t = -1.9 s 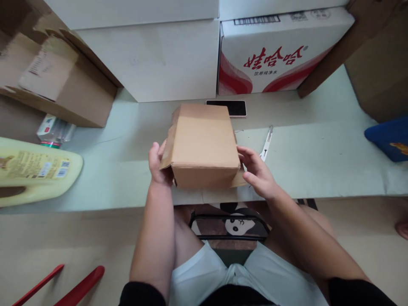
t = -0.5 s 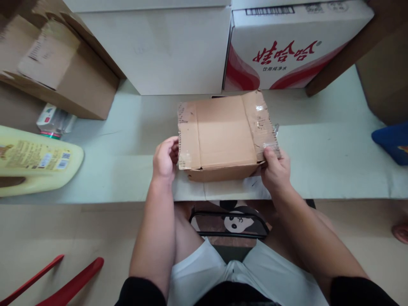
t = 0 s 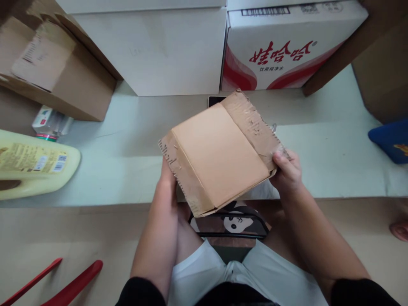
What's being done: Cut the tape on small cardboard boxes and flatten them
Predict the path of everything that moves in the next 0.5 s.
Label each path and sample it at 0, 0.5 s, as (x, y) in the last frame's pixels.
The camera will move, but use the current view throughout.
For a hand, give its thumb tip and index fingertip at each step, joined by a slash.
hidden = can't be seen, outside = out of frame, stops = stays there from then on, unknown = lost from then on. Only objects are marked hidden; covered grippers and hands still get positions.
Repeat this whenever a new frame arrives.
small brown cardboard box: (220, 155) (210, 143)
right hand: (274, 153)/(264, 152) (284, 144)/(276, 136)

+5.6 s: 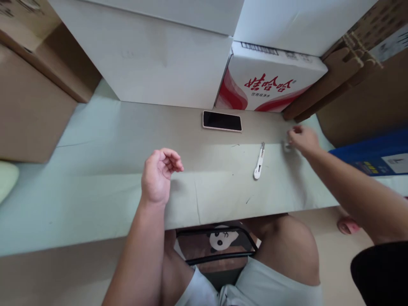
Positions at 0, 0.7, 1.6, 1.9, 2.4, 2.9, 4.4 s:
small brown cardboard box with torn tape: (32, 106) (32, 106) (79, 98) (193, 143) (204, 178) (202, 173) (205, 108)
left hand: (159, 149)/(175, 160) (8, 194)/(66, 210) unknown
right hand: (289, 131)/(290, 128) (124, 177)/(116, 168) (41, 140)/(65, 130) (186, 180)/(194, 175) (240, 181)/(251, 158) (230, 206)/(228, 181) (262, 182)/(264, 153)

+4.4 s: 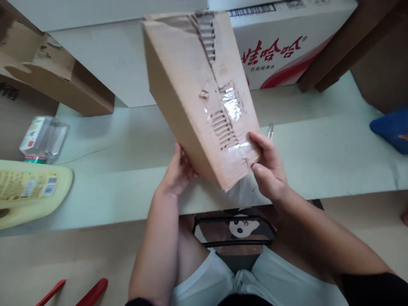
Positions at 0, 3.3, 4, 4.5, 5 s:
small brown cardboard box with torn tape: (204, 98) (195, 160) stops
white utility knife: (270, 132) hidden (263, 202) (267, 204) (319, 181)

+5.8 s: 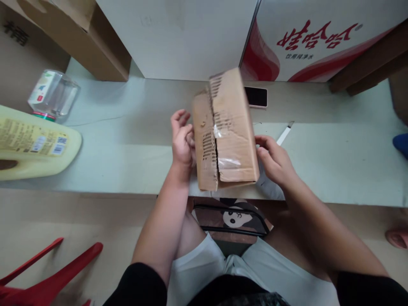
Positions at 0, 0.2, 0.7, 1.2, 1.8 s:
small brown cardboard box with torn tape: (224, 132) (240, 132) (237, 126) (238, 135) (231, 126)
left hand: (190, 121)/(190, 114) (194, 119)/(207, 122) (210, 147)/(207, 108) (198, 127)/(202, 138) (180, 124)/(190, 125)
right hand: (257, 148)/(251, 139) (259, 146)/(258, 135) (258, 152)/(264, 131) (280, 138)/(279, 133) (258, 164)/(261, 150)

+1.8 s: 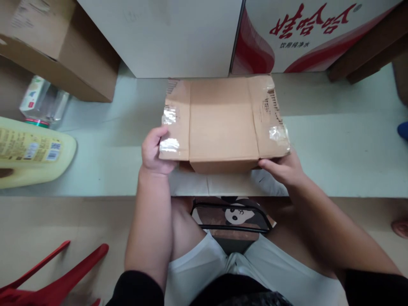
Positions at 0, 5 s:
small brown cardboard box with torn tape: (224, 123) (384, 34)
left hand: (170, 124)/(182, 124) (154, 116)/(172, 119)

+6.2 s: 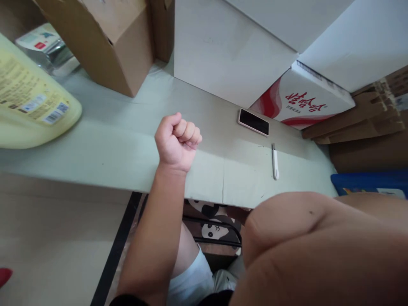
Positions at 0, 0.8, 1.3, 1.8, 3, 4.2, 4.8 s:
small brown cardboard box with tabbed flaps: (108, 44) (108, 44) (168, 84) (229, 161) (225, 150) (231, 137) (209, 151)
left hand: (175, 106)/(169, 140) (136, 110)/(138, 140) (62, 130)/(88, 136) (205, 106)/(232, 116) (243, 134)/(246, 132) unknown

